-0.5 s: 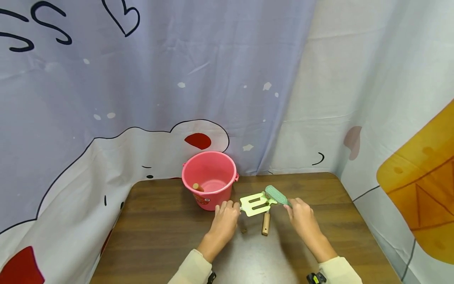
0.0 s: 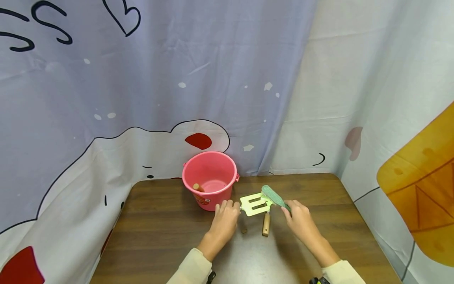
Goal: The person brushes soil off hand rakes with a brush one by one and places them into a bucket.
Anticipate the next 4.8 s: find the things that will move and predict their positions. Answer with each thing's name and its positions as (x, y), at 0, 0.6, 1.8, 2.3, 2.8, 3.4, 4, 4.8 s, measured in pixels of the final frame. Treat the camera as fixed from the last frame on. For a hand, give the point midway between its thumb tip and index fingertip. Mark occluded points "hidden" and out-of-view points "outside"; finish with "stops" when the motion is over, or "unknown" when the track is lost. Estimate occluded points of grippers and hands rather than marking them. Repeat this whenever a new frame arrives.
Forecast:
pale green garden fork with wooden handle: (245, 206) (245, 206) (244, 206) (245, 206) (245, 206) (238, 199) (220, 185) (202, 177)
mint green brush: (279, 200) (266, 208) (280, 201) (263, 207) (270, 204) (290, 205) (293, 211) (291, 214)
left hand: (238, 211) (237, 210) (237, 210) (237, 211) (235, 211) (229, 206) (213, 195) (198, 184)
right hand: (281, 205) (270, 211) (283, 205) (267, 211) (274, 207) (292, 209) (296, 215) (295, 219)

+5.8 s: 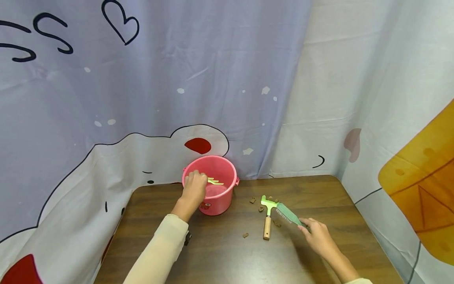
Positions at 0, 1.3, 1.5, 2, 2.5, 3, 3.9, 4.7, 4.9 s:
pale green garden fork with wooden handle: (209, 181) (209, 193) (209, 194) (210, 194) (207, 193) stops
mint green brush: (293, 218) (296, 219) (296, 219) (298, 217) (299, 215) stops
left hand: (203, 182) (208, 189) (207, 189) (207, 182) (215, 182) (229, 191) (252, 211) (261, 217) (266, 218)
right hand: (298, 222) (300, 224) (301, 224) (302, 222) (304, 220) stops

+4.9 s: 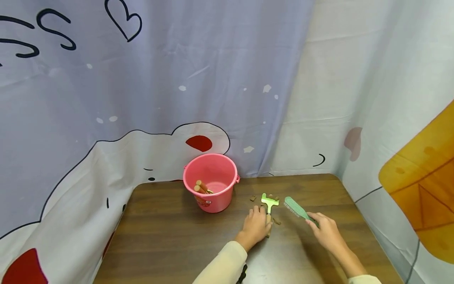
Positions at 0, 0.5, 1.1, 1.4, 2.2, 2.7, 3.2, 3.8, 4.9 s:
green hand rake with wooden handle: (269, 213) (270, 211) (269, 213) (266, 213) (262, 214) (258, 215) (251, 212) (246, 204) (246, 204)
mint green brush: (302, 211) (303, 213) (303, 215) (300, 216) (302, 217) (300, 217) (298, 215) (293, 211) (269, 207)
left hand: (266, 216) (269, 220) (263, 219) (259, 219) (255, 215) (253, 214) (244, 213) (238, 206) (238, 203)
right hand: (305, 216) (306, 217) (307, 220) (305, 221) (306, 221) (305, 221) (303, 219) (297, 214) (275, 210)

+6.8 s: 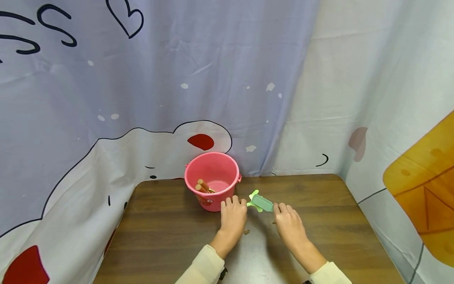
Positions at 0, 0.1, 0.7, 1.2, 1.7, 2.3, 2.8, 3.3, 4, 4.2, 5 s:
mint green brush: (270, 206) (270, 206) (272, 204) (277, 200) (265, 209) (267, 206) (269, 203) (276, 201) (267, 207) (269, 205) (271, 204)

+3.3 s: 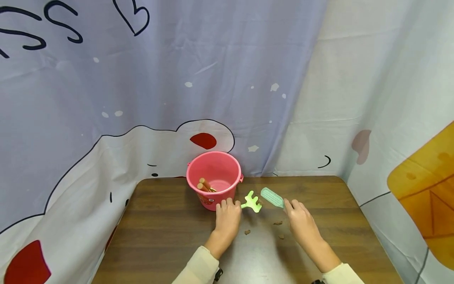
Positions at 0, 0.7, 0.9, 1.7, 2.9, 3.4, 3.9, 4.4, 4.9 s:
mint green brush: (278, 202) (269, 207) (271, 205) (273, 204) (277, 203) (274, 204) (267, 210) (271, 206) (276, 202)
right hand: (283, 205) (276, 208) (279, 210) (278, 208) (281, 207) (278, 207) (274, 213) (278, 207) (280, 204)

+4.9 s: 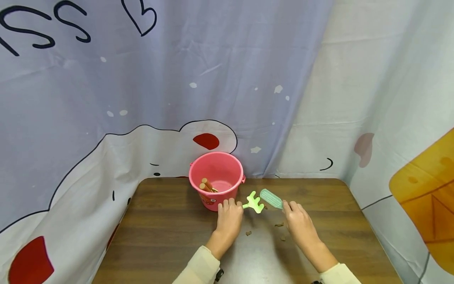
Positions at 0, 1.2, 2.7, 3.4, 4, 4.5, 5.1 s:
mint green brush: (277, 203) (272, 204) (271, 204) (283, 201) (271, 211) (275, 206) (287, 202)
right hand: (281, 205) (277, 206) (276, 207) (286, 205) (276, 214) (281, 210) (291, 207)

